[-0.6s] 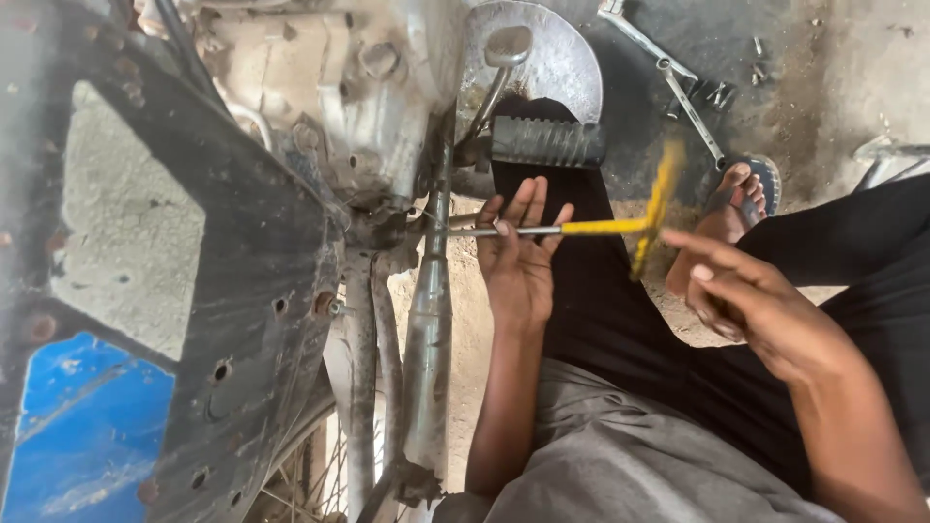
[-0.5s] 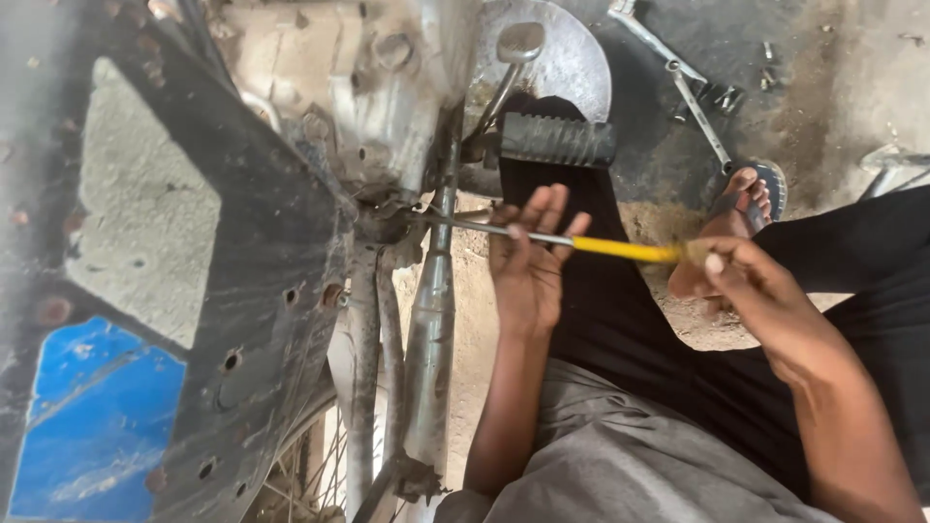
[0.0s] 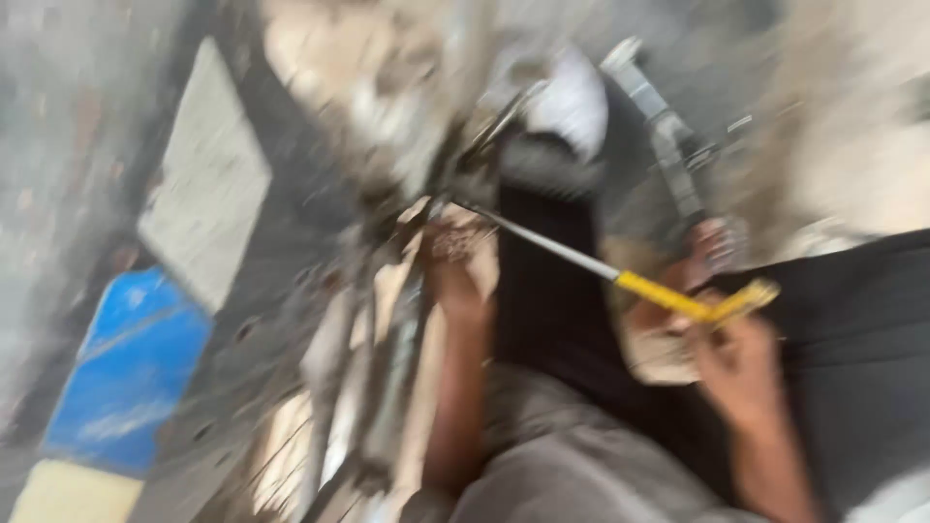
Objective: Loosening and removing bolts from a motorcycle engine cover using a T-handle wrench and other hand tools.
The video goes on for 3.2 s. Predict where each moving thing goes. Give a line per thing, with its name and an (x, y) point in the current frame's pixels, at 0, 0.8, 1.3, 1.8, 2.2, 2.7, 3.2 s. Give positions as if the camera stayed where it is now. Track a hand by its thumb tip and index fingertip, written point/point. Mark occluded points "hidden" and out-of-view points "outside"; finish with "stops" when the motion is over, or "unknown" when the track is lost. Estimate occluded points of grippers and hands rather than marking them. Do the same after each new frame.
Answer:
yellow T-handle socket wrench: (622, 279) (669, 255) (638, 260) (642, 257) (698, 278) (677, 284) (680, 263)
left hand: (443, 246)/(463, 233) (361, 243)/(366, 240) (351, 224)/(366, 226) (359, 223)/(364, 212) (382, 232)/(390, 215) (391, 243)/(394, 241) (388, 238)/(388, 237)
right hand: (678, 339)/(674, 326) (705, 312)/(684, 312) (677, 308)/(660, 320) (692, 303)/(674, 304) (754, 316)/(742, 321) (745, 327)/(723, 348) (732, 310)/(710, 332)

